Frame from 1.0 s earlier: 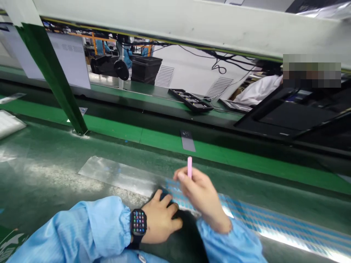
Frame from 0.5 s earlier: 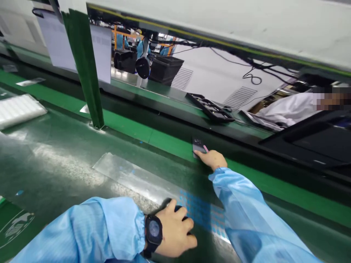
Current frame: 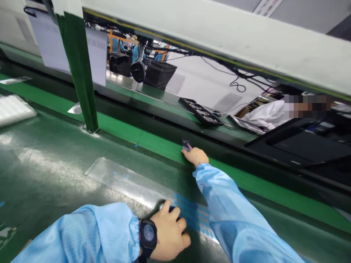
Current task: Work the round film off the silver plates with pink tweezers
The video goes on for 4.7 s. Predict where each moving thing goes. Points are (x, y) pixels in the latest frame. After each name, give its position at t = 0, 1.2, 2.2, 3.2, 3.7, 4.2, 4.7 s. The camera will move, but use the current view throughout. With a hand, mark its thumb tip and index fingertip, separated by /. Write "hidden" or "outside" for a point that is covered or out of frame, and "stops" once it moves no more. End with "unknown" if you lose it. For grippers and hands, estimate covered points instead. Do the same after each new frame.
pink tweezers: (190, 147) (231, 198) (186, 193) (174, 190) stops
silver plate: (187, 148) (161, 232) (166, 226) (167, 225) (168, 225) (170, 224) (171, 225)
round blue film: hidden hidden (172, 206) (160, 205) stops
left hand: (183, 242)/(180, 238) (143, 208)/(148, 189) (150, 221)/(158, 203) (153, 225)/(163, 202) (152, 225)/(163, 200) (153, 225)/(163, 201) (153, 225)/(157, 210)
right hand: (181, 151)/(187, 153) (224, 194)/(214, 196) (175, 194)/(176, 199) (164, 191)/(165, 197) stops

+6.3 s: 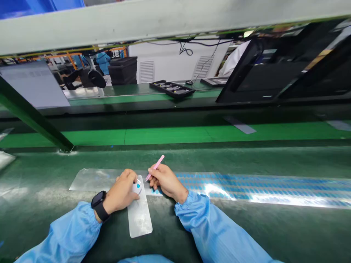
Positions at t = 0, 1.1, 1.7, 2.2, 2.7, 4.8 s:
pink tweezers: (155, 167) (162, 170) (153, 201) (142, 206) (146, 206) (143, 208)
silver plate: (139, 208) (112, 136) (97, 130) stops
round blue film: (138, 186) (120, 131) hidden hidden hidden hidden
left hand: (134, 195)/(135, 185) (133, 150)/(134, 148) (166, 190)/(165, 187) stops
right hand: (144, 169)/(149, 173) (153, 173)/(152, 179) (143, 202)/(142, 210) (137, 208)/(137, 214) stops

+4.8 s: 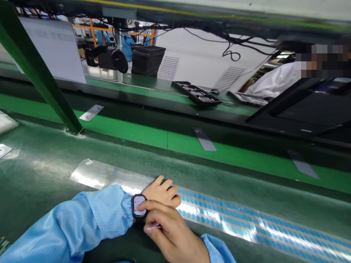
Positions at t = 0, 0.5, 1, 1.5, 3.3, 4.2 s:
pink tweezers: (154, 227) (159, 212) (162, 214) (161, 220) (189, 160) (154, 127)
silver plate: (205, 140) (205, 140) (205, 140) (205, 140) (205, 140) (153, 124)
left hand: (175, 202)/(173, 202) (175, 202)/(172, 200) (176, 204)/(172, 201) (176, 203)/(172, 201) (175, 204)/(176, 200) (170, 188)/(169, 187)
right hand: (148, 224)/(147, 231) (151, 212)/(149, 218) (152, 214)/(148, 217) (150, 221)/(150, 228) (171, 159)/(171, 165) (150, 132)/(157, 130)

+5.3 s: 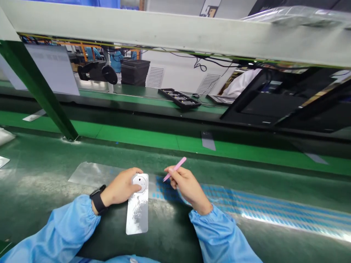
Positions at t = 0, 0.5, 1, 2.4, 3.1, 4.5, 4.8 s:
pink tweezers: (174, 169) (166, 178) (164, 178) (155, 173) (155, 172) (157, 171) (159, 170)
silver plate: (138, 204) (138, 208) (137, 210) (139, 213) (139, 214) (133, 212) (133, 209)
round blue film: hidden hidden (156, 199) (146, 193) hidden hidden (139, 190)
left hand: (137, 186)/(143, 175) (140, 202)/(146, 187) (140, 199)/(146, 185) (140, 201)/(143, 184) (140, 203)/(144, 192) (137, 199)/(144, 193) (136, 195)/(139, 186)
right hand: (167, 168)/(167, 173) (156, 180)/(159, 184) (156, 178)/(160, 185) (148, 173)/(149, 180) (148, 175)/(149, 180) (149, 170)/(151, 175) (151, 168)/(154, 173)

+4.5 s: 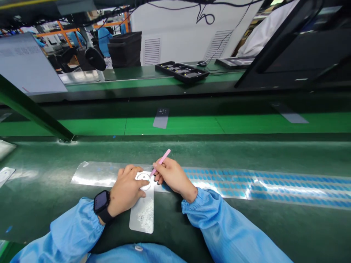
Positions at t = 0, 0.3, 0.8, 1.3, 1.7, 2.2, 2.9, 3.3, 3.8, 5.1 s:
pink tweezers: (160, 163) (161, 161) (164, 160) (164, 159) (177, 154) (174, 154) (166, 159) (161, 161) (161, 162) (163, 160)
silver plate: (143, 202) (143, 200) (117, 120) (110, 122) stops
silver plate: (161, 118) (161, 118) (161, 118) (150, 114) (140, 120) (140, 192) (145, 197) stops
round blue film: hidden (146, 180) (120, 111) (115, 117) (115, 117) (115, 117) (115, 117) (115, 117) (115, 117) hidden
left hand: (143, 194)/(149, 186) (140, 190)/(143, 181) (119, 105)/(121, 102) (156, 120)/(152, 116) (133, 123)/(138, 119) (134, 186)/(137, 180) (149, 194)/(147, 176) (150, 195)/(148, 176) (150, 195)/(148, 176) (147, 193)/(150, 181)
right hand: (150, 163)/(154, 168) (152, 161)/(156, 166) (156, 157)/(158, 164) (157, 157)/(158, 164) (165, 154)/(168, 159) (165, 156)/(167, 159) (157, 159)/(162, 165) (151, 162)/(155, 168) (151, 163)/(154, 168) (153, 159)/(156, 165)

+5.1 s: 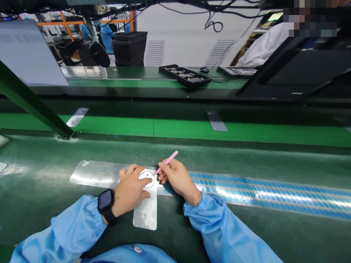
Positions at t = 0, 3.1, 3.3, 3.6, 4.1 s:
pink tweezers: (166, 163) (193, 164) (183, 163) (177, 164) (176, 163)
silver plate: (146, 199) (97, 117) stops
silver plate: (2, 168) (3, 191) (86, 190) (144, 198) (146, 202)
left hand: (148, 196)/(151, 184) (13, 178)/(16, 176) (84, 182)/(90, 175) (143, 193)/(147, 184) (147, 197)/(146, 181)
right hand: (156, 162)/(159, 168) (182, 167)/(186, 169) (173, 161)/(177, 166) (167, 165)/(170, 169) (167, 164)/(170, 169)

